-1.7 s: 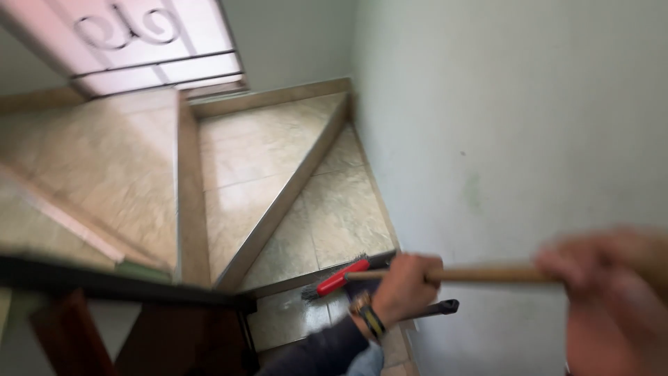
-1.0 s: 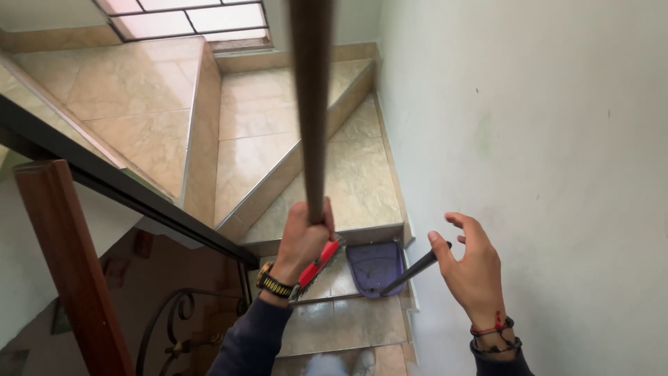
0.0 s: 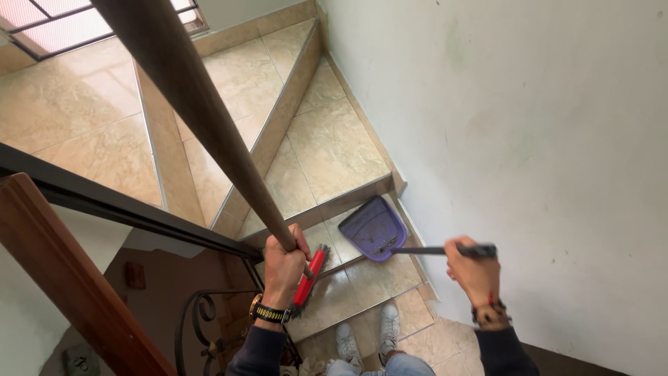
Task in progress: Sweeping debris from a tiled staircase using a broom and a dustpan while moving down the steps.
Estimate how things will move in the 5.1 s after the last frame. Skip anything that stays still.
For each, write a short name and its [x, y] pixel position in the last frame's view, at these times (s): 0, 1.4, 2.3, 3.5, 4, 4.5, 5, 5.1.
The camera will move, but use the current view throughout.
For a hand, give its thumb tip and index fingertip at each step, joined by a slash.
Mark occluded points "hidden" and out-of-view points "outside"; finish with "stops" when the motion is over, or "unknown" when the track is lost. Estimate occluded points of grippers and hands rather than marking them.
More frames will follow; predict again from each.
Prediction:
red broom with wooden handle: [277, 227] [265, 243] [263, 251] [260, 253] [281, 248] [305, 257] [362, 279] [366, 280]
purple dustpan with long black handle: [374, 229] [347, 235] [397, 282] [396, 281] [396, 286] [415, 299] [448, 351] [456, 362]
left hand: [297, 262]/[306, 256] [296, 274]/[304, 268] [290, 277]/[297, 274] [288, 280]/[295, 276] [305, 276]/[312, 273] [334, 281]/[339, 283] [342, 289]/[345, 284] [346, 289]/[347, 283]
right hand: [445, 243]/[446, 249] [497, 328]/[486, 328] [515, 342]/[500, 351] [457, 301]/[454, 310] [477, 331]/[468, 340] [497, 372]/[487, 375] outside outside

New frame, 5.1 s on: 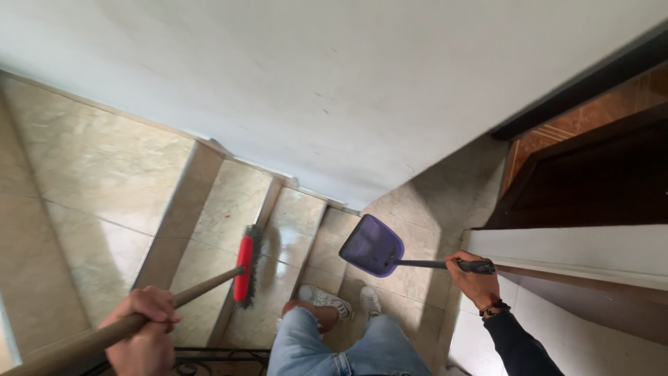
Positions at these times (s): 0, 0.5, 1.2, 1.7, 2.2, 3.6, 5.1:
red broom with wooden handle: [188, 296] [248, 314] [278, 333] [297, 329] outside [178, 317] [154, 287]
purple dustpan with long black handle: [373, 247] [402, 242] [410, 241] [411, 243] [408, 250] hidden hidden
left hand: [172, 328]/[162, 325] [236, 347]/[232, 346] [274, 368]/[267, 375] [294, 360]/[288, 366] [295, 359]/[303, 372] [194, 285]/[199, 301] [186, 264]/[184, 273]
right hand: [451, 263]/[443, 266] [455, 256]/[452, 258] [463, 253]/[460, 249] [462, 255]/[464, 256] [461, 262]/[463, 259] [142, 322]/[190, 314] [79, 282]/[136, 288]

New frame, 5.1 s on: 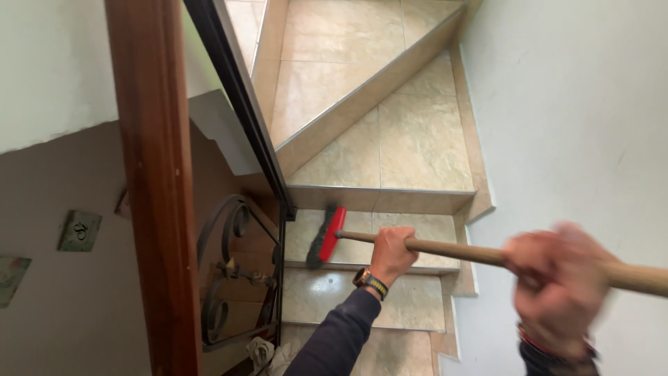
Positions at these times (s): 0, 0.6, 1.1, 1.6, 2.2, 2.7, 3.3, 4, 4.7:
red broom with wooden handle: [430, 248] [410, 305] [412, 247] [389, 207] [414, 218] [403, 208] [399, 205] [515, 296] [502, 338]
left hand: [406, 246]/[402, 249] [398, 297]/[397, 291] [400, 241]/[393, 254] [379, 213]/[379, 222] [405, 223]/[400, 230] [386, 216]/[391, 220] [380, 211]/[385, 214] [490, 285]/[478, 291] [474, 317]/[486, 322]
right hand: [549, 234]/[547, 280] [522, 339]/outside [541, 204]/[551, 234] [446, 148]/[464, 174] [471, 164]/[472, 205] [484, 160]/[481, 201] [459, 148]/[454, 190] outside outside

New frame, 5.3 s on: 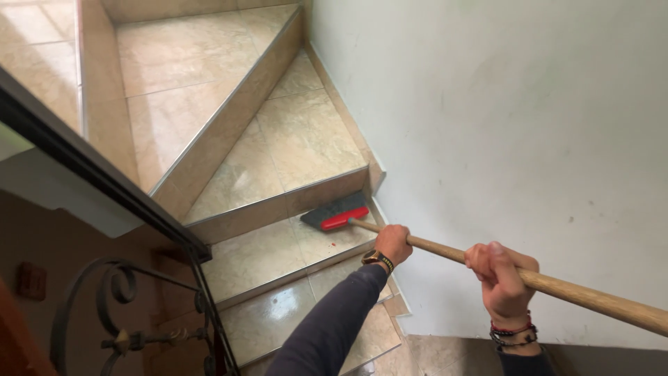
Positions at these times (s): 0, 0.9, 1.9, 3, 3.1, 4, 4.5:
red broom with wooden handle: [424, 244] [414, 249] [446, 293] [470, 306] [461, 295] [445, 240] [463, 309]
left hand: [404, 243]/[407, 242] [402, 250]/[403, 250] [426, 283]/[432, 287] [445, 294]/[448, 302] [432, 284]/[440, 292] [408, 238]/[423, 232] [428, 292]/[433, 294]
right hand: [498, 248]/[507, 283] [437, 240]/[439, 269] [496, 306]/[498, 335] [572, 368]/outside unknown

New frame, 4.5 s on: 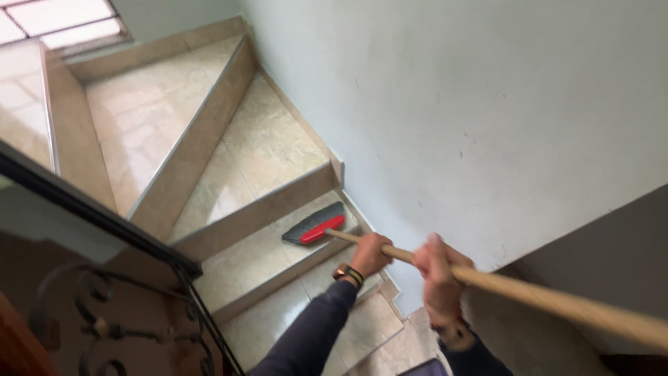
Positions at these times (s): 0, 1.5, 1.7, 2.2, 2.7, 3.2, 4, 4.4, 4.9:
red broom with wooden handle: [402, 255] [327, 311] [307, 287] [298, 268] [296, 274] [368, 274] [406, 273] [381, 278] [418, 282]
left hand: [388, 256]/[392, 256] [318, 314]/[325, 312] [300, 299]/[308, 296] [301, 283]/[307, 282] [301, 291]/[307, 283] [374, 287]/[372, 285] [408, 287]/[407, 286] [378, 291]/[379, 289] [414, 289]/[418, 292]
right hand: [434, 233]/[421, 272] [365, 286]/[387, 298] [326, 257]/[349, 266] [296, 220]/[317, 242] [322, 220]/[340, 235] [403, 240]/[409, 259] [447, 249]/[462, 274] [423, 241]/[426, 243] [494, 267]/[476, 279]

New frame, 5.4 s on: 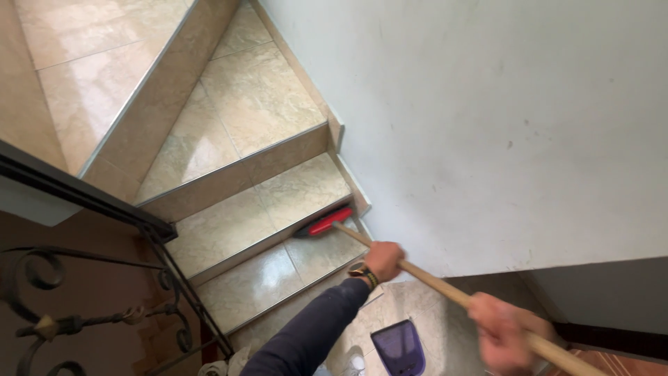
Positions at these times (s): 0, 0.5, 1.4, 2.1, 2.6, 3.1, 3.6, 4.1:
red broom with wooden handle: [417, 273] [426, 299] [415, 306] [439, 327] outside [464, 354] [444, 335] [471, 355]
left hand: [408, 272]/[401, 268] [404, 287]/[408, 291] [392, 289]/[397, 290] [405, 299]/[413, 298] [436, 329]/[443, 333] [428, 325]/[427, 320] [407, 302]/[413, 304] [457, 353]/[459, 357]
right hand: [475, 312]/[474, 311] [538, 370]/outside [494, 360]/outside [505, 370]/outside outside outside outside outside

